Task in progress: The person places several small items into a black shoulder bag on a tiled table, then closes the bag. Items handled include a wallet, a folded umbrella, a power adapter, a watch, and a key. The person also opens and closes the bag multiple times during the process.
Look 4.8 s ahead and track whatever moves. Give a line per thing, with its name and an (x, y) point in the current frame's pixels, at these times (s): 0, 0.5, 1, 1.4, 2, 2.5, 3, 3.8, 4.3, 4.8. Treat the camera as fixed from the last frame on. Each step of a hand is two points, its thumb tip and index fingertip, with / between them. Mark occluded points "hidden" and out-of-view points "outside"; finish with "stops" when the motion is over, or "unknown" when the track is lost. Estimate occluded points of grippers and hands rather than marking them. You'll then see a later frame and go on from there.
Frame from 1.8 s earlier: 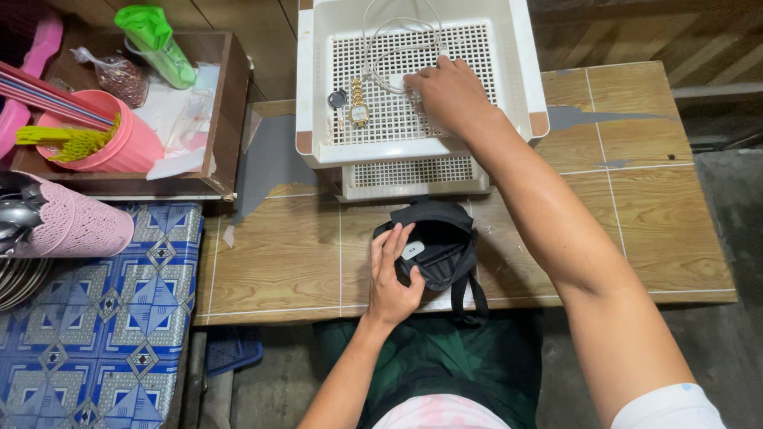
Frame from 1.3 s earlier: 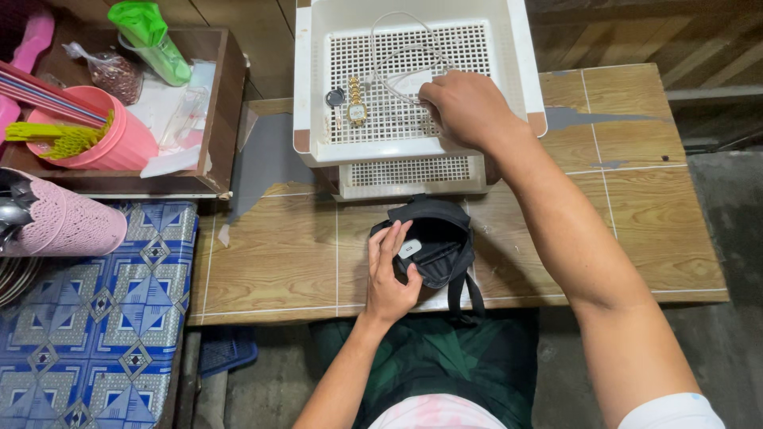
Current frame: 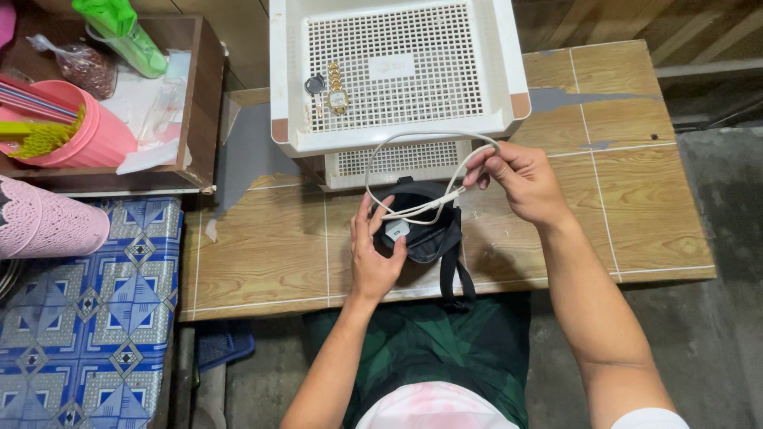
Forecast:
white charging cable: (423, 185) (419, 229) (424, 227) (420, 233) (423, 228) (411, 235) (406, 232) (398, 231) stops
left hand: (402, 238)/(368, 194) (399, 236)/(374, 202) (408, 236)/(401, 220) (412, 236)/(402, 214) (402, 231)/(401, 227) (402, 245)/(394, 219) (407, 244)/(399, 213) (391, 237)/(393, 209) stops
right hand: (487, 159)/(471, 165) (479, 218)/(464, 206) (472, 208)/(461, 202) (447, 217)/(432, 205) (444, 277)/(446, 194) (447, 231)/(432, 216) (436, 227)/(436, 222) (421, 225)/(418, 219) (412, 223)/(409, 213) (424, 220)/(411, 201)

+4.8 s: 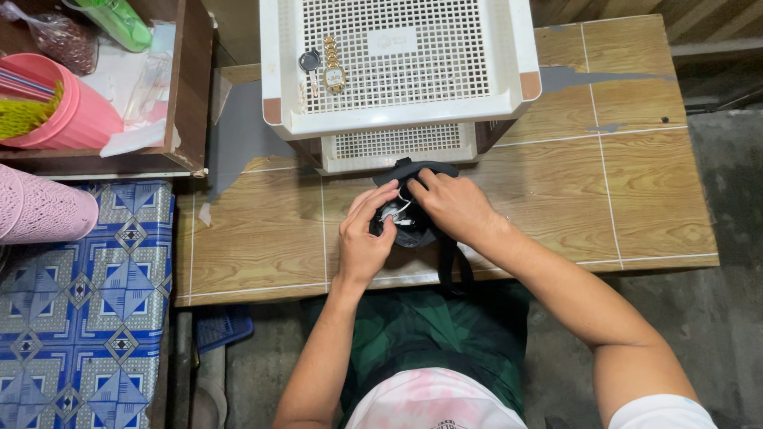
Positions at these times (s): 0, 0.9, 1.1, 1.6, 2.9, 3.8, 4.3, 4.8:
gold wristwatch: (333, 70) (333, 70) (334, 62) (347, 65) (444, 146) (410, 210) (416, 217) (416, 221)
right hand: (428, 202)/(415, 182) (342, 78)/(358, 71) (327, 85)/(361, 78) (350, 89)/(367, 67) (454, 161)/(440, 140) (426, 219)/(424, 205) (420, 221)/(420, 210) (421, 225)/(418, 213)

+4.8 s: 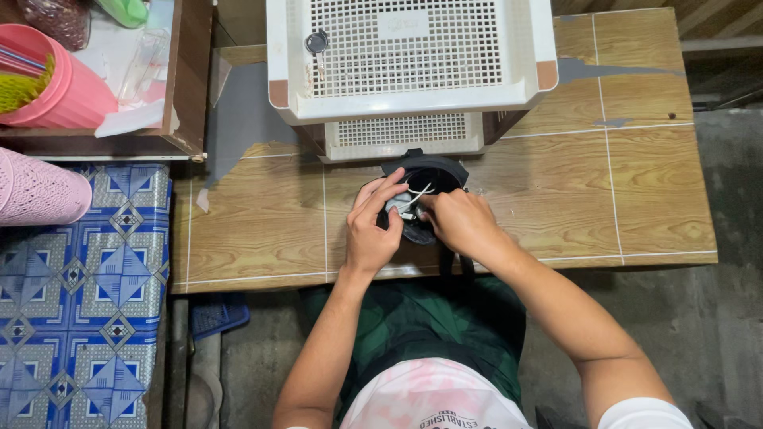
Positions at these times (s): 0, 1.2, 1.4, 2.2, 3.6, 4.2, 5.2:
left hand: (393, 209)/(404, 186) (391, 209)/(402, 191) (379, 213)/(397, 190) (367, 227)/(369, 191) (373, 216)/(368, 196) (372, 212)/(369, 198) (398, 209)/(393, 196)
right hand: (424, 216)/(422, 204) (432, 215)/(436, 215) (418, 216)/(424, 211) (382, 227)/(381, 208) (373, 217)/(373, 203) (367, 212)/(378, 212) (404, 203)/(411, 202)

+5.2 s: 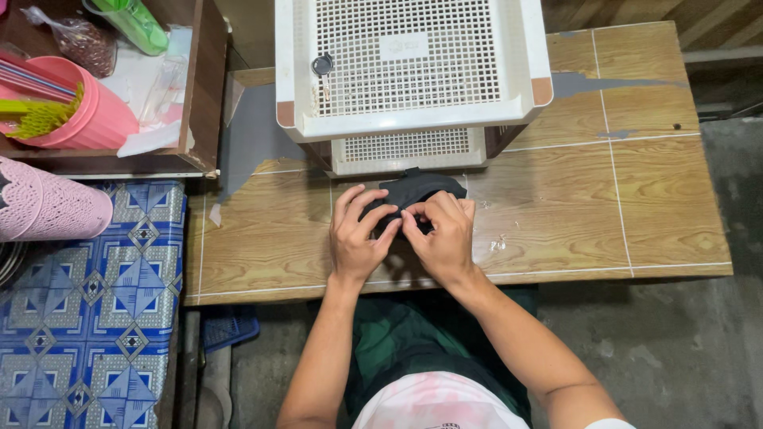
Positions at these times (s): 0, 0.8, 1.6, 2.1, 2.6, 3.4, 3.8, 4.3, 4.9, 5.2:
black shoulder bag: (412, 203) (413, 207) (406, 209) (397, 220) (408, 220) (404, 215) (407, 223) stops
left hand: (397, 221)/(392, 208) (383, 218)/(375, 214) (376, 224)/(326, 215) (350, 222)/(355, 206) (357, 204)/(375, 196) (415, 226)/(411, 204) (417, 243)/(414, 224) (415, 240)/(411, 223) (410, 237)/(404, 222) (369, 230)/(364, 214)
right hand: (402, 215)/(409, 214) (447, 205)/(452, 207) (452, 216)/(453, 178) (433, 264)/(441, 231) (404, 275)/(417, 253) (428, 226)/(428, 202) (433, 245)/(431, 220) (433, 241)/(431, 217) (439, 234)/(438, 214) (469, 214)/(469, 203)

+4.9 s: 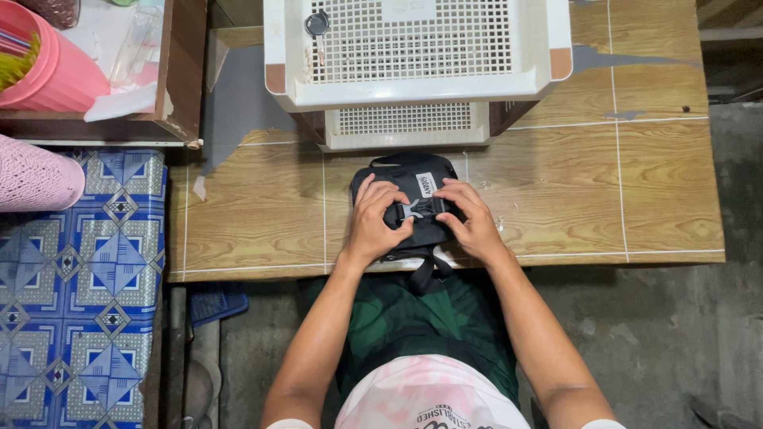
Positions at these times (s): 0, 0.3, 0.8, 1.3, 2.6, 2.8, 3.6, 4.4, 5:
black shoulder bag: (405, 203) (408, 206) (399, 207) (401, 207) (396, 191) (395, 189) (390, 191) stops
left hand: (408, 219)/(403, 203) (365, 211)/(361, 194) (309, 228)/(299, 217) (363, 227)/(358, 224) (407, 246)/(393, 251) (403, 242)/(392, 241) (403, 238)/(395, 239) (407, 220)/(399, 212) (409, 224)/(401, 223)
right hand: (438, 217)/(438, 196) (470, 198)/(471, 185) (486, 198)/(486, 186) (436, 218)/(432, 203) (411, 233)/(417, 231) (408, 234)/(415, 231) (417, 185)/(422, 182) (415, 189)/(420, 187) (409, 177)/(415, 176)

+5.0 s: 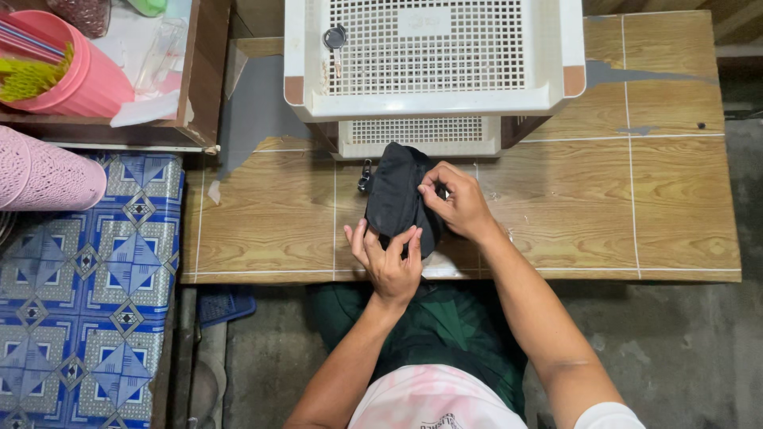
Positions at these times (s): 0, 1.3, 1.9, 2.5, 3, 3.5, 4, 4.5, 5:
key with black head: (334, 42) (334, 42) (334, 42) (334, 42) (334, 42) (334, 42) (336, 31) (377, 82) (378, 69)
left hand: (420, 234)/(412, 232) (394, 217)/(376, 196) (405, 222)/(376, 197) (400, 213)/(386, 208) (409, 214)/(386, 203) stops
right hand: (421, 187)/(428, 186) (438, 163)/(439, 164) (435, 220)/(423, 203) (435, 232)/(432, 213) (429, 224)/(418, 204) (365, 42)/(362, 21) (336, 47)/(342, 22) (390, 58)/(395, 49) (383, 86)/(385, 66)

